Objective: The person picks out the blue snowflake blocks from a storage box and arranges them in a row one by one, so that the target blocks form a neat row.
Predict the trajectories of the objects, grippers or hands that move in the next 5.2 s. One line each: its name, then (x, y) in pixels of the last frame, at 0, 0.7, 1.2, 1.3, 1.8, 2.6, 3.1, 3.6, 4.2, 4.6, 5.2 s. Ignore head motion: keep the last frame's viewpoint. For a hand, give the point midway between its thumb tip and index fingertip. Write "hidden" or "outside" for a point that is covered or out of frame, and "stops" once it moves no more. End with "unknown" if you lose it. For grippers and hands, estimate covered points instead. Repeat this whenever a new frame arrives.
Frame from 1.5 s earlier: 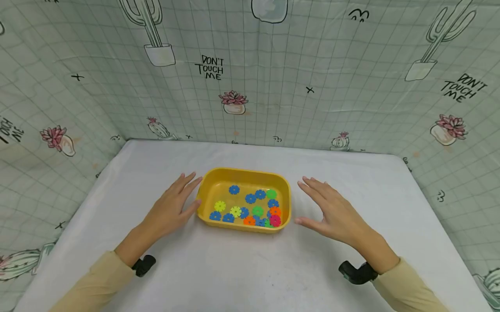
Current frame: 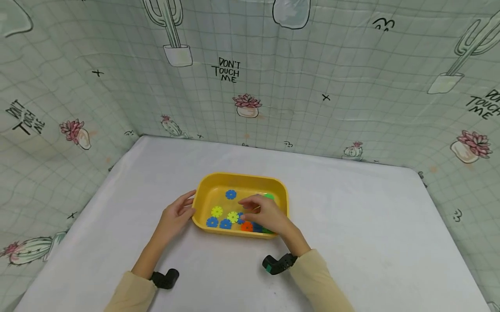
blue snowflake block: (241, 218) (241, 218) (239, 217) (239, 218) (239, 217) (239, 212) (255, 198) (295, 196) (305, 204) stops
right hand: (242, 209) (237, 216) (237, 218) (237, 218) (238, 217) (241, 210) (259, 197) (300, 194) (310, 202) stops

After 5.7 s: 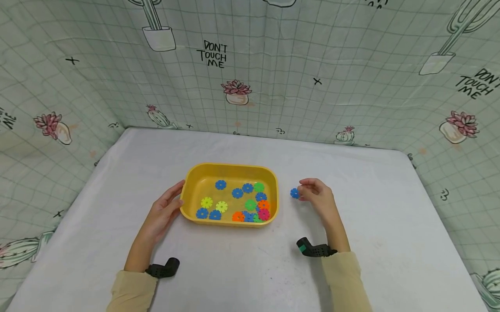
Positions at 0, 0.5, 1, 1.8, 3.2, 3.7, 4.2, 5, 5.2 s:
blue snowflake block: (215, 215) (215, 215) (215, 215) (215, 215) (215, 215) (215, 214) (216, 214) (215, 208) (216, 204)
right hand: (300, 184) (269, 190) (233, 201) (216, 209) (219, 215) (218, 214) (219, 211) (219, 205) (220, 201)

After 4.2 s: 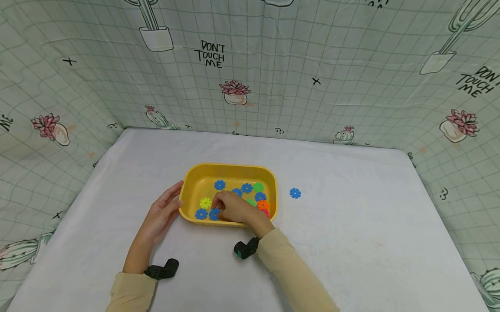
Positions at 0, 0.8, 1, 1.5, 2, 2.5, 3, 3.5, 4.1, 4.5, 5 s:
blue snowflake block: (215, 214) (213, 208) (215, 205) (231, 198) (266, 189) (292, 187) (309, 190) (313, 193) stops
right hand: (218, 211) (218, 205) (219, 202) (237, 195) (273, 187) (298, 185) (313, 189) (318, 192) (319, 192) (316, 193) (315, 194)

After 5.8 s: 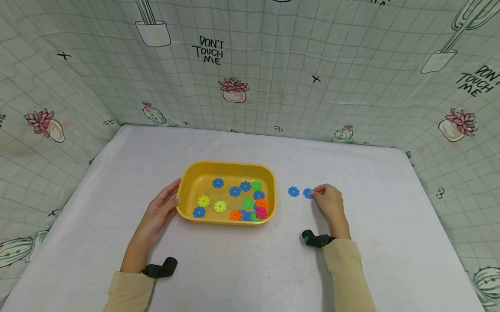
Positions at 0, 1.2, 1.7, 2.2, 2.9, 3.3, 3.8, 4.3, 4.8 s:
right hand: (314, 191) (298, 188) (259, 198) (226, 198) (202, 201) (199, 208) (201, 212) stops

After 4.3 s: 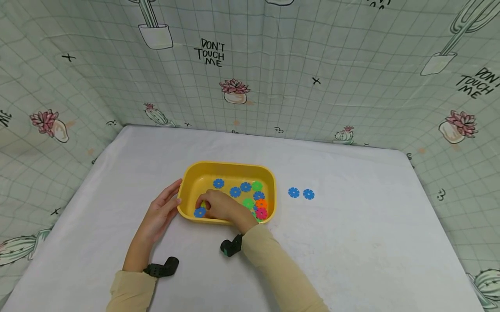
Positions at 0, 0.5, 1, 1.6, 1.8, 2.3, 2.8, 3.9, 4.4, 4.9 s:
blue snowflake block: (200, 212) (201, 212) (202, 209) (203, 204) (205, 202) (221, 196) (255, 189) (322, 191) stops
right hand: (203, 213) (204, 211) (205, 208) (207, 201) (208, 199) (225, 193) (260, 187) (327, 188) (332, 194) (329, 193)

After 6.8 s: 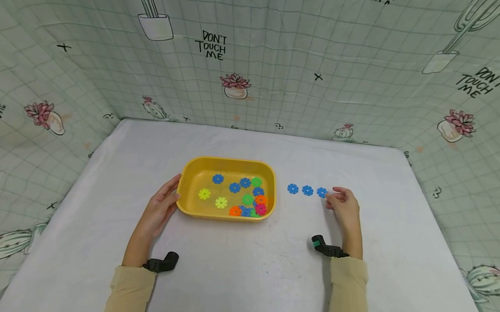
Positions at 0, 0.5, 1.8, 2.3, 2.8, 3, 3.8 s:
right hand: (331, 189) (314, 182) (241, 203) (241, 207) (243, 210) (243, 210) (240, 207)

